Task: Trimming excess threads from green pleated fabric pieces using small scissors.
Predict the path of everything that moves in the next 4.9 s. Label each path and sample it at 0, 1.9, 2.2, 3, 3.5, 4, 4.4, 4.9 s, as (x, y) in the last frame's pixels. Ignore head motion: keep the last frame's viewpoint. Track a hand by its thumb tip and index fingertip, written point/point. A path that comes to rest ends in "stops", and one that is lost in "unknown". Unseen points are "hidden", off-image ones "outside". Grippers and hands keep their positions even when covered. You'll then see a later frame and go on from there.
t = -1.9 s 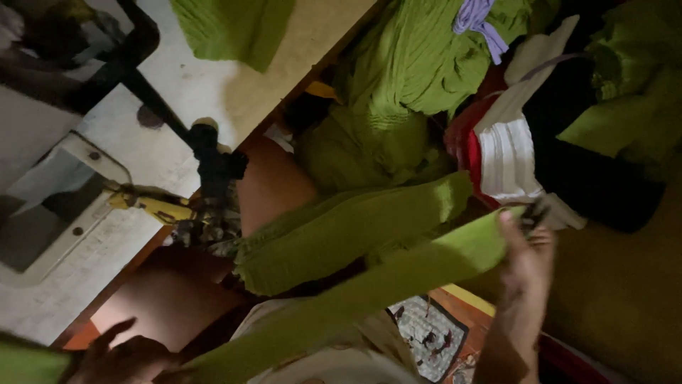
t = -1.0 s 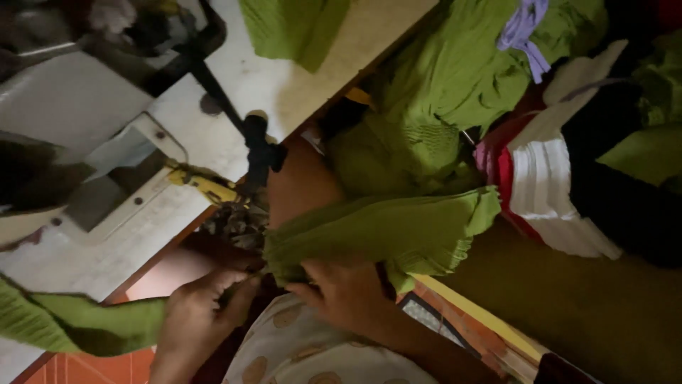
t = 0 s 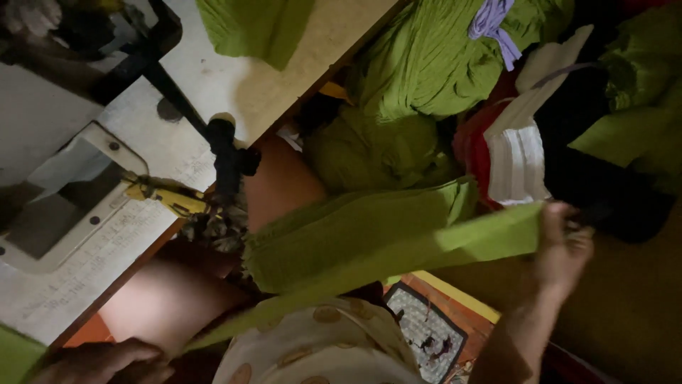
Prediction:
green thread snips: (575, 224) (505, 214) (511, 211) (525, 204) (489, 195) (475, 187) (316, 139) (212, 92)
green pleated fabric strip: (17, 356) (359, 272) (356, 236) (370, 251) (361, 234) (355, 236) hidden hidden
left hand: (156, 376)/(153, 355) (203, 359)/(192, 358) (352, 367)/(368, 295) (251, 304)/(254, 297) (252, 281)/(240, 286) (232, 286)/(199, 292) (329, 258)/(314, 210) (310, 254)/(290, 206)
right hand: (549, 206)/(555, 209) (480, 214)/(487, 206) (427, 278)/(424, 273) (512, 193)/(517, 193) (478, 187)/(483, 186) (457, 182)/(489, 178) (311, 151)/(314, 113) (261, 160)/(256, 120)

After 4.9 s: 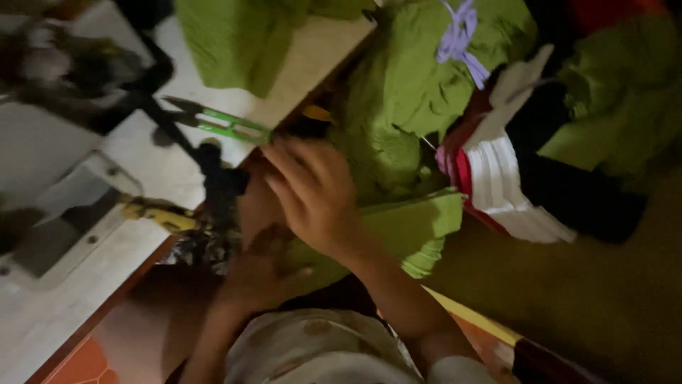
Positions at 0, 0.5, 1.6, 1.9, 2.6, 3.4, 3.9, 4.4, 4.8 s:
stack of green pleated fabric strips: (368, 237) (356, 244) (360, 255) (361, 258) (365, 255) (351, 243) (360, 247) stops
left hand: (308, 271)/(289, 226) (288, 279)/(268, 247) (294, 285)/(269, 256) (300, 283)/(274, 259) (294, 290)/(269, 269) (290, 284)/(262, 267) (294, 285)/(262, 259) (292, 287)/(266, 266) (286, 291)/(260, 255)
right hand: (261, 178)/(258, 142) (327, 246)/(320, 202) (371, 308)/(370, 306) (367, 308)/(373, 314) (361, 323)/(373, 325) (373, 300)/(380, 310) (381, 315)/(385, 325) (377, 306)/(382, 314) (375, 323)/(377, 303)

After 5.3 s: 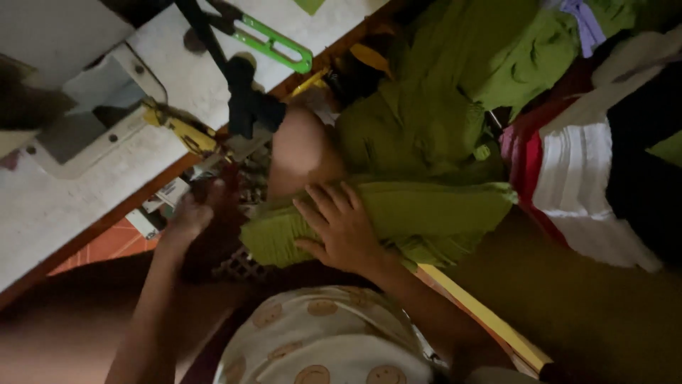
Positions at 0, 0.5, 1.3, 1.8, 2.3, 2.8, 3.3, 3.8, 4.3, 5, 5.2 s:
stack of green pleated fabric strips: (378, 217) (375, 203) (386, 218) (386, 218) (360, 242) (360, 236) (362, 239) (371, 243) (388, 235) stops
red fabric tie: (226, 183) (249, 173) (260, 277) (373, 262) hidden hidden hidden (350, 187) (402, 220) (408, 235) (404, 225)
left hand: (233, 191)/(219, 186) (246, 197)/(249, 163) (229, 281)/(233, 263) (328, 229)/(328, 200) (336, 202)/(327, 199) (337, 204)/(326, 191) (339, 210)/(331, 193) (339, 177)/(339, 179) (399, 219)/(411, 215) (402, 240)/(409, 229) (402, 230)/(398, 229)
right hand: (291, 243)/(293, 200) (288, 233)/(290, 189) (275, 304)/(243, 250) (414, 293)/(400, 288) (369, 279)/(364, 275) (372, 269)/(365, 264) (375, 267)/(366, 260) (380, 280)/(377, 281) (387, 250)/(390, 236) (407, 237)/(405, 225) (399, 224)/(409, 214)

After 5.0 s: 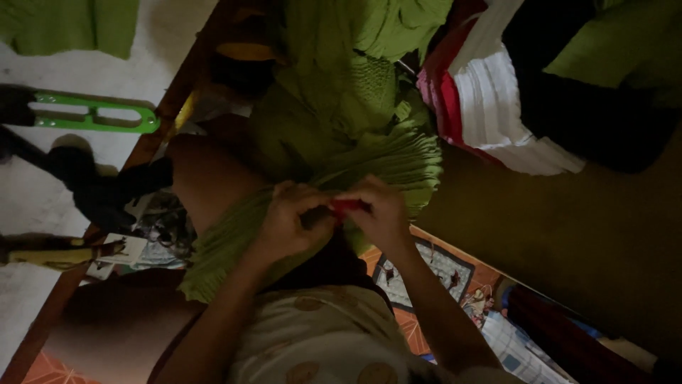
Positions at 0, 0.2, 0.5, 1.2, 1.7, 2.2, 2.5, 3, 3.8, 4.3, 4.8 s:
stack of green pleated fabric strips: (323, 213) (321, 212) (320, 212) (320, 206) stops
red fabric tie: (343, 207) (334, 199) (330, 198) (327, 195) (325, 191) (324, 196) (316, 200) (324, 196) (326, 203) (327, 197) (321, 198)
left hand: (336, 216)/(338, 203) (334, 205)/(329, 206) (319, 195)/(319, 200) (324, 194)/(324, 189) (321, 191)/(326, 181) (317, 192)/(313, 193) (285, 154)/(279, 157) (326, 186)/(317, 180) (323, 205)/(329, 201) (319, 188)/(316, 192) (322, 202)/(318, 193)
right hand: (345, 206)/(338, 197) (329, 200)/(336, 186) (345, 201)/(343, 193) (321, 201)/(330, 201) (334, 192)/(333, 179) (325, 218)/(348, 219) (346, 255)/(364, 264) (332, 219)/(343, 225) (330, 215)/(327, 191) (342, 199)/(345, 197) (322, 199)/(333, 183)

